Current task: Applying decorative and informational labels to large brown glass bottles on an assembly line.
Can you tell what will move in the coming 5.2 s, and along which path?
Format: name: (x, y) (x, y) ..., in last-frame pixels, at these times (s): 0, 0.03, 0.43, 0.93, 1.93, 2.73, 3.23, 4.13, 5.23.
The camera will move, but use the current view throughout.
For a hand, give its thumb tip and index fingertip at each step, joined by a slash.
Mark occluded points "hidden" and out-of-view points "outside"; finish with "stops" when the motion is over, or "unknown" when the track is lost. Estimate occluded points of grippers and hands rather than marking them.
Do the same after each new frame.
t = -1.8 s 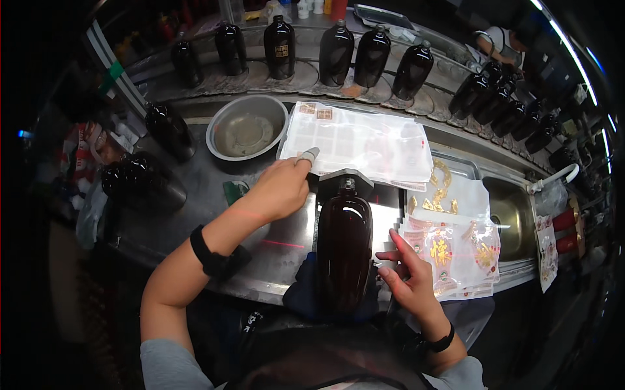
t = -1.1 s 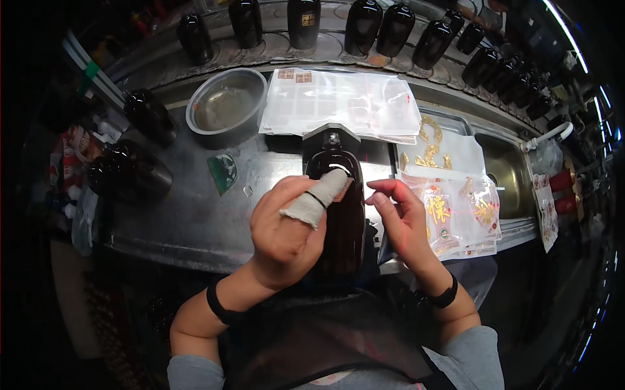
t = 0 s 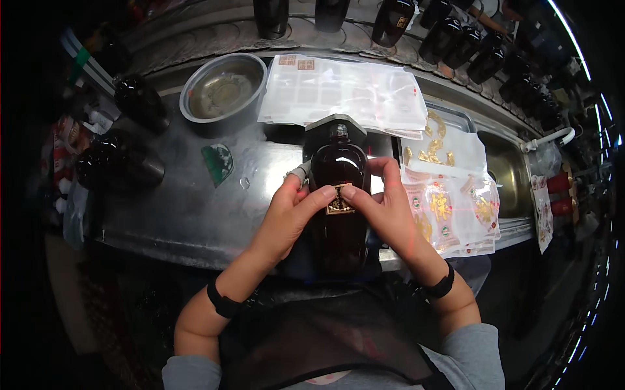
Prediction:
small square gold label: (339, 199) (338, 199) (336, 187) (338, 186) (339, 181) (338, 179) stops
left hand: (331, 188)/(330, 170) (330, 188)/(328, 170) (325, 177)/(319, 162) (330, 181)/(316, 152) (325, 172)/(313, 150) (327, 170)/(315, 150) (322, 177)/(313, 149) (329, 182)/(311, 149) (326, 177)/(315, 147)
right hand: (350, 188)/(368, 168) (348, 188)/(366, 169) (343, 177)/(359, 160) (346, 183)/(358, 158) (348, 179)/(357, 156) (342, 163)/(360, 154) (344, 167)/(359, 150) (345, 170)/(359, 152) (350, 166)/(359, 147)

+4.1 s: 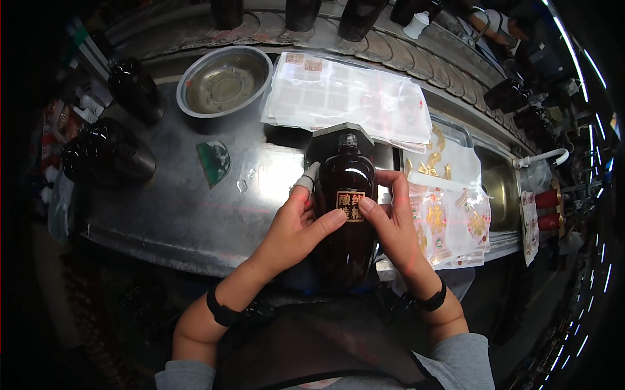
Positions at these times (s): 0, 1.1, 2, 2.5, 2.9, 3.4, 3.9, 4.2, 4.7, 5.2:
small square gold label: (351, 206) (350, 203) (350, 202) (356, 199) (358, 194) (354, 196) (349, 197) (339, 201) (354, 201) hidden
blue squeegee card: hidden hidden (397, 231) (388, 216) (371, 239) (348, 154) (397, 196) (394, 202) (412, 243) (475, 261)
left hand: (343, 213)/(320, 167) (341, 207)/(325, 166) (338, 204)/(326, 168) (346, 211)/(330, 173) (327, 195)/(330, 165) (318, 191)/(328, 175) (332, 197)/(321, 175) (328, 203)/(323, 175) (330, 268)/(322, 212) (334, 271)/(358, 223)
right hand: (361, 199)/(375, 176) (367, 195)/(375, 171) (400, 180)/(389, 178) (379, 204)/(396, 184) (377, 228)/(368, 222) (349, 182)/(339, 173) (382, 200)/(387, 185) (379, 224)/(386, 214) (406, 213)/(404, 217) (479, 237)/(487, 233)

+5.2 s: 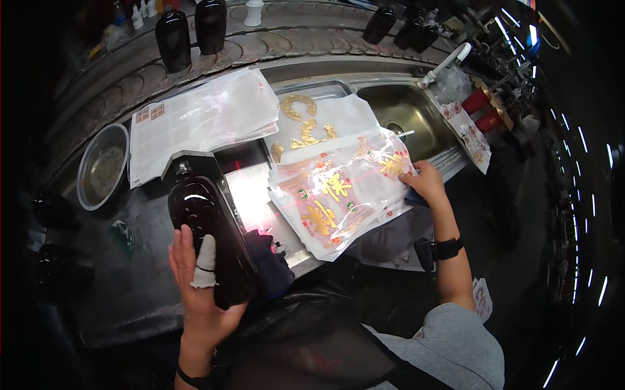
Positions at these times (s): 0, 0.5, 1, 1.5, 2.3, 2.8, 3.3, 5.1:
large brown glass bottle: (207, 234) (208, 233) (210, 232) (210, 233) (220, 227) (210, 233) (206, 232) (213, 230)
large gold character decal: (393, 166) (398, 157) (404, 137) (416, 118) (247, 250) (211, 233) (209, 232) (212, 225)
blue squeegee card: (415, 197) (414, 181) (420, 150) (427, 136) (353, 251) (242, 197) hidden hidden
left hand: (239, 286)/(218, 239) (237, 284)/(206, 234) (236, 280)/(206, 233) (238, 284)/(188, 239) (248, 285)/(207, 235) (229, 280)/(179, 228) (234, 284)/(182, 231) (206, 245)/(184, 210)
right hand: (406, 172)/(414, 164) (413, 153)/(414, 150) (418, 137)/(423, 136) (425, 111)/(426, 110) (276, 201)/(267, 191) (192, 194)/(186, 188) (223, 256)/(194, 190) (223, 230)/(231, 183)

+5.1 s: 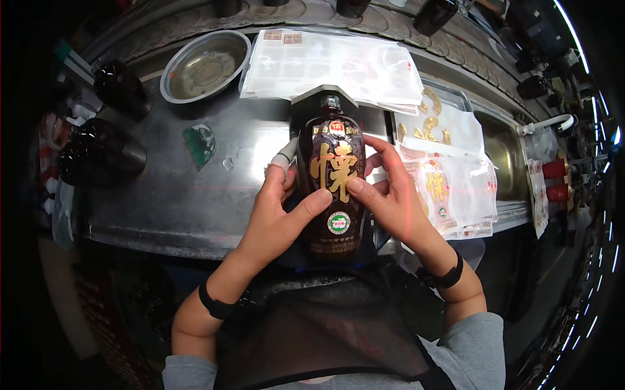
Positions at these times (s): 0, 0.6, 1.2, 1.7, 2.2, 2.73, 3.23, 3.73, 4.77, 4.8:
left hand: (328, 194)/(303, 146) (325, 196)/(302, 147) (329, 236)/(294, 158) (326, 187)/(303, 143) (324, 167)/(306, 133) (326, 164)/(313, 136) (326, 164)/(312, 135) (323, 138)/(318, 130) (327, 183)/(308, 145) (327, 183)/(308, 145)

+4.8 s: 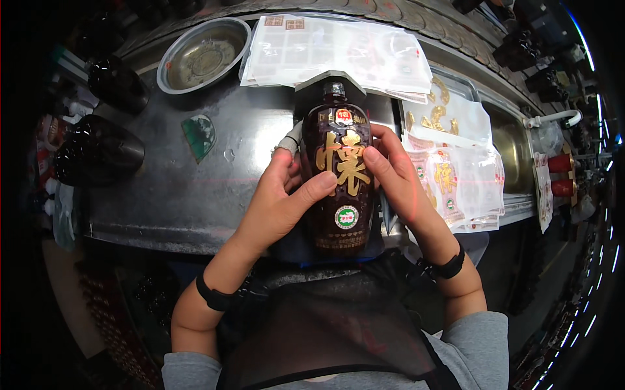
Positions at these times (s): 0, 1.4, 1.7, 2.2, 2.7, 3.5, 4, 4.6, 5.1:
left hand: (334, 175)/(313, 135) (327, 122)/(321, 119) (321, 112)/(319, 120) (333, 111)/(329, 117) (340, 108)/(332, 115) (329, 136)/(320, 129) (332, 183)/(316, 149) (326, 239)/(297, 162) (328, 239)/(300, 162)
right hand: (363, 149)/(359, 131) (364, 127)/(359, 120) (351, 114)/(350, 118) (352, 112)/(349, 118) (360, 115)/(351, 124) (361, 139)/(354, 124) (360, 173)/(359, 142) (361, 225)/(370, 175) (361, 224)/(369, 172)

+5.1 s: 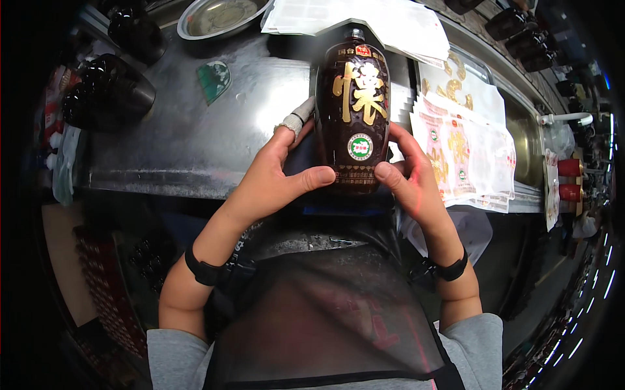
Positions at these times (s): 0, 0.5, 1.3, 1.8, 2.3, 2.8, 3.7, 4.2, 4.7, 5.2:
blue squeegee card: hidden hidden (392, 176) (307, 209) (360, 212) (396, 162) (404, 114) (412, 134) (405, 149) (396, 167)
right hand: (372, 168)/(383, 121) (383, 157)/(388, 116) (395, 183)/(385, 159) (310, 229)/(302, 225) (347, 209)/(363, 201) (395, 143)/(411, 136) (404, 91)/(415, 89) (421, 114)/(422, 109) (379, 112)/(385, 112) (381, 116)/(387, 113)

